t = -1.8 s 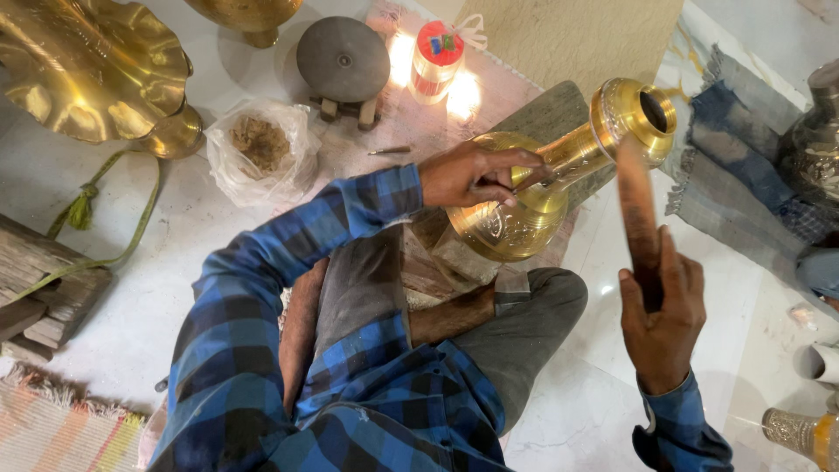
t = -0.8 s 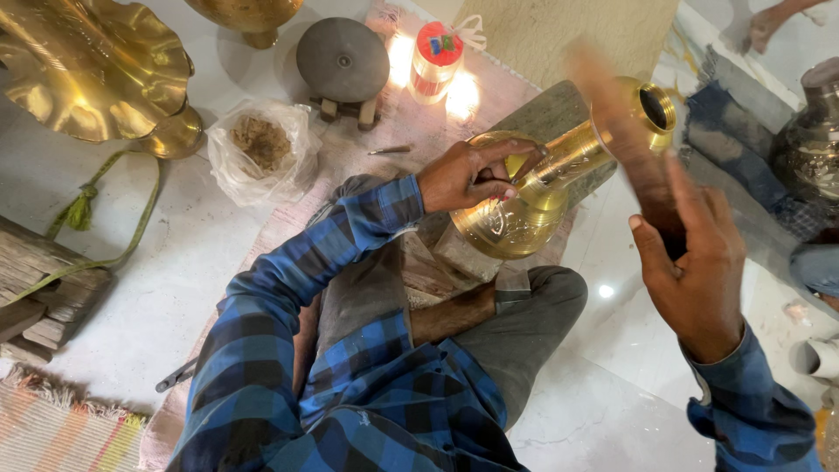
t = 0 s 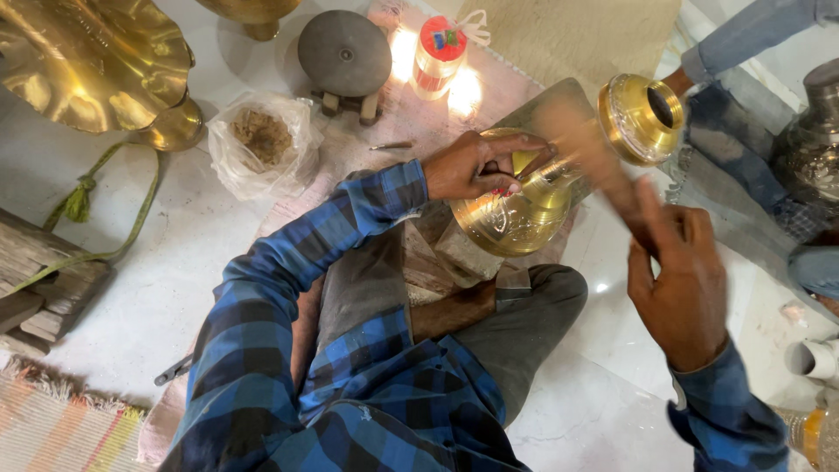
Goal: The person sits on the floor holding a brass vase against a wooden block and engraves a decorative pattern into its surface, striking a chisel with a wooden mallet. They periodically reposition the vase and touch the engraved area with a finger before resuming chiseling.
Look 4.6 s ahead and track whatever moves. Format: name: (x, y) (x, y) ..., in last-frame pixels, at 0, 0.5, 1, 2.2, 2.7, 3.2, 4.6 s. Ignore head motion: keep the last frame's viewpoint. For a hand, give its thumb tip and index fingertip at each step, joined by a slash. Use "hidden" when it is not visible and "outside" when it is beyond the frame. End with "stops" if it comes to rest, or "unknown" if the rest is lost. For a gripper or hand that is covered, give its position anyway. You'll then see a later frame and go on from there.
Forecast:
wooden stick mallet: (606, 170) (614, 185) (662, 191) (589, 224) (578, 177) (598, 150) (567, 245)
small metal engraving chisel: (532, 167) (534, 171) (539, 173) (499, 183) (499, 182) (501, 180) (454, 147)
left hand: (515, 192)/(545, 142) (513, 189)/(552, 144) (516, 189)/(560, 149) (496, 204)/(497, 160) (495, 201)/(494, 159) (497, 204)/(497, 161) (468, 174)/(442, 120)
right hand: (634, 240)/(662, 176) (645, 248)/(663, 190) (649, 259)/(679, 207) (631, 274)/(630, 230) (651, 221)/(628, 152) (640, 216)/(636, 152) (586, 293)/(606, 256)

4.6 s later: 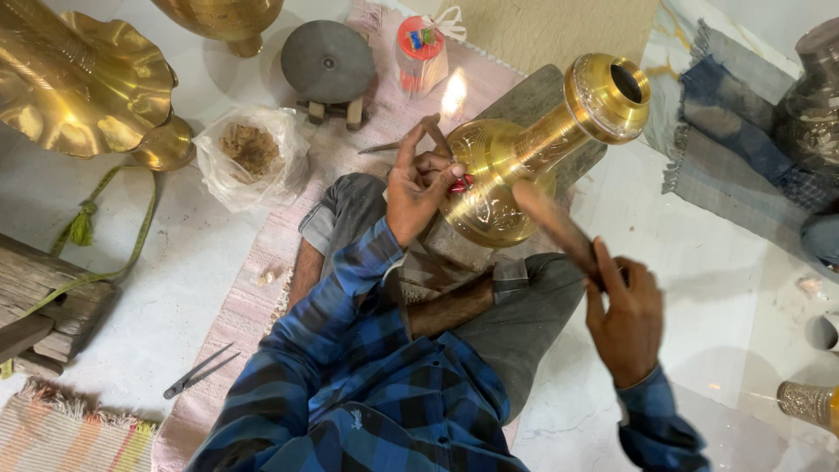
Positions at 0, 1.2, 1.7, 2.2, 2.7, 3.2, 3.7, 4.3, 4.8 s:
wooden stick mallet: (564, 232) (567, 237) (567, 222) (556, 232) (560, 233) (554, 234) (563, 239) (603, 189) (575, 148)
small metal engraving chisel: (442, 144) (374, 122) (406, 117) (428, 89) (446, 101) (449, 94) (451, 94) (510, 172) (510, 171)
left hand: (457, 170)/(428, 119) (397, 126)/(385, 122) (426, 114)/(413, 113) (451, 86)/(437, 82) (467, 120)/(455, 98) (467, 111)/(456, 93) (471, 125)/(458, 92) (502, 196)/(512, 160) (504, 194)/(514, 155)
right hand: (587, 279)/(603, 240) (547, 234)/(545, 232) (544, 224)/(540, 223) (524, 241)/(525, 239) (537, 235)/(532, 237) (524, 237)/(529, 236) (542, 247)/(544, 246) (628, 254)/(654, 202) (615, 219)/(630, 159)

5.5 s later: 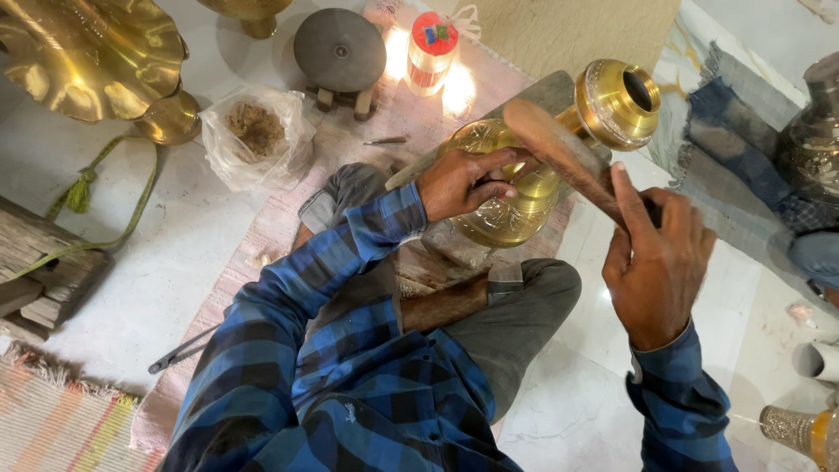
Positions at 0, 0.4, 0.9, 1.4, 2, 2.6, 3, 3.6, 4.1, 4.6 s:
wooden stick mallet: (577, 161) (639, 149) (605, 168) (585, 172) (589, 180) (600, 146) (603, 109) (607, 124) (625, 112) (616, 150)
small metal engraving chisel: (522, 172) (528, 170) (533, 174) (534, 177) (530, 178) (504, 160) (507, 160) (514, 162) (518, 165) (524, 168)
left hand: (513, 198)/(529, 152) (515, 197)/(537, 155) (517, 199)/(547, 160) (514, 197)/(549, 159) (511, 198)/(545, 161) (500, 188)/(504, 135) (501, 190)/(508, 138) (506, 191)/(518, 140) (509, 193)/(525, 141) (509, 192)/(531, 145)
right hand: (614, 228)/(634, 168) (613, 224)/(643, 167) (608, 226)/(644, 180) (606, 234)/(628, 183) (600, 242)/(625, 193) (610, 216)/(641, 165) (608, 193)/(630, 119) (607, 200)/(625, 135) (602, 203)/(633, 145) (604, 210)/(636, 155)

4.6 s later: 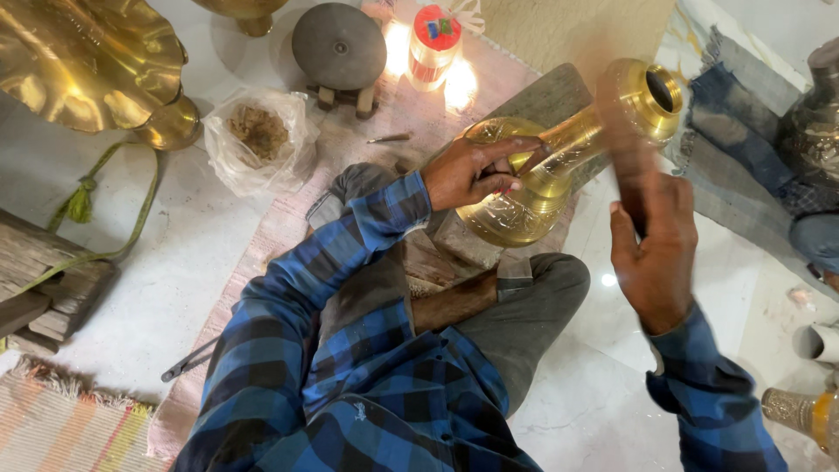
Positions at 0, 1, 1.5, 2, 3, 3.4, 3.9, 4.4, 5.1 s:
wooden stick mallet: (627, 144) (598, 142) (579, 145) (552, 127) (560, 139) (591, 124) (605, 115) (549, 136) (554, 141)
small metal engraving chisel: (531, 163) (535, 167) (506, 158) (508, 154) (513, 157) (517, 159) (509, 161) stops
left hand: (515, 187)/(537, 140) (521, 189)/(552, 141) (502, 184)/(506, 134) (503, 185)/(505, 129) (506, 184)/(517, 132) (508, 186)/(523, 135) (501, 190)/(510, 137) (499, 187)/(496, 131) (502, 186)/(510, 131)
right hand: (614, 205)/(648, 149) (621, 212)/(649, 168) (609, 221)/(628, 161) (611, 193)/(608, 126) (617, 202)/(610, 138) (613, 201)/(635, 128) (626, 201)/(652, 135) (624, 191)/(597, 130) (626, 203)/(602, 134)

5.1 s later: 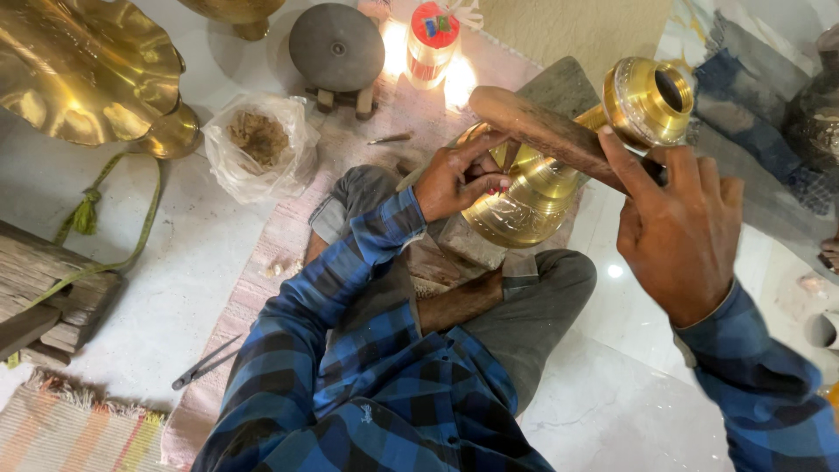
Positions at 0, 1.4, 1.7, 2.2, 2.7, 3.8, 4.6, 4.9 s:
wooden stick mallet: (557, 139) (563, 139) (577, 132) (565, 194) (544, 139) (580, 111) (551, 142) (557, 137)
left hand: (506, 185)/(512, 129) (510, 186)/(528, 135) (510, 189)/(532, 141) (501, 190)/(504, 139) (496, 182)/(492, 134) (500, 186)/(508, 139) (505, 189)/(519, 139) (503, 192)/(521, 146)
right hand: (631, 199)/(606, 131) (618, 209)/(613, 148) (621, 208)/(632, 151) (615, 243)/(604, 191) (619, 189)/(599, 126) (613, 192)/(614, 115) (619, 210)/(605, 142) (620, 207)/(611, 141)

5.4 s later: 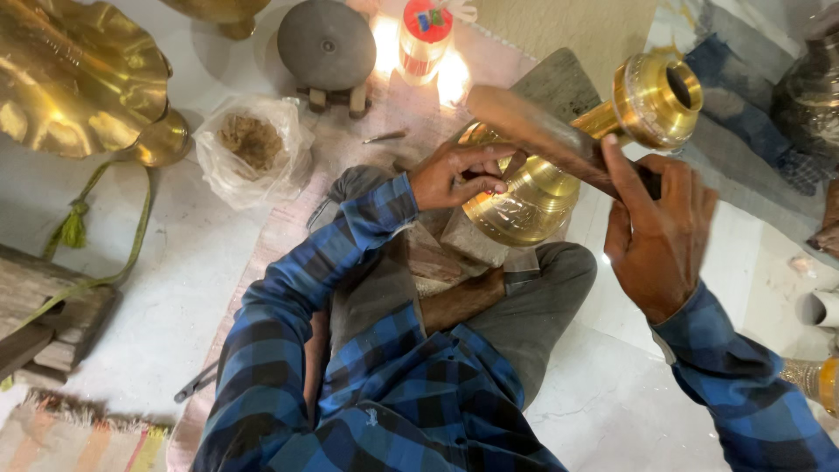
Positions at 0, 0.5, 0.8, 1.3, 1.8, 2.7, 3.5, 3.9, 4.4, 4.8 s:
engraved narrow-necked brass vase: (561, 170) (564, 162) (565, 160) (563, 153) (556, 157) (555, 156) (554, 153) (550, 164) (549, 155) (541, 151)
wooden stick mallet: (554, 142) (555, 156) (572, 170) (586, 197) (613, 154) (623, 172) (620, 150) (592, 165) (610, 194) (593, 223)
small metal engraving chisel: (513, 167) (512, 175) (514, 173) (504, 159) (496, 161) (528, 159) (522, 160) (518, 161) (505, 156) (483, 185)
left hand: (501, 190)/(519, 147) (504, 191)/(521, 169) (498, 191)/(520, 153) (499, 190)/(513, 134) (493, 188)/(499, 139) (516, 190)/(536, 136) (514, 188)/(530, 139) (514, 186)/(524, 137) (504, 176)/(511, 129) (498, 201)/(495, 169)
right hand: (621, 200)/(615, 143) (619, 206)/(613, 158) (624, 242)/(623, 188) (618, 256)/(638, 206) (636, 232)/(661, 185) (655, 242)/(682, 195) (647, 233)/(664, 175) (649, 243)/(653, 184) (628, 257)/(661, 211) (584, 273)/(621, 248)

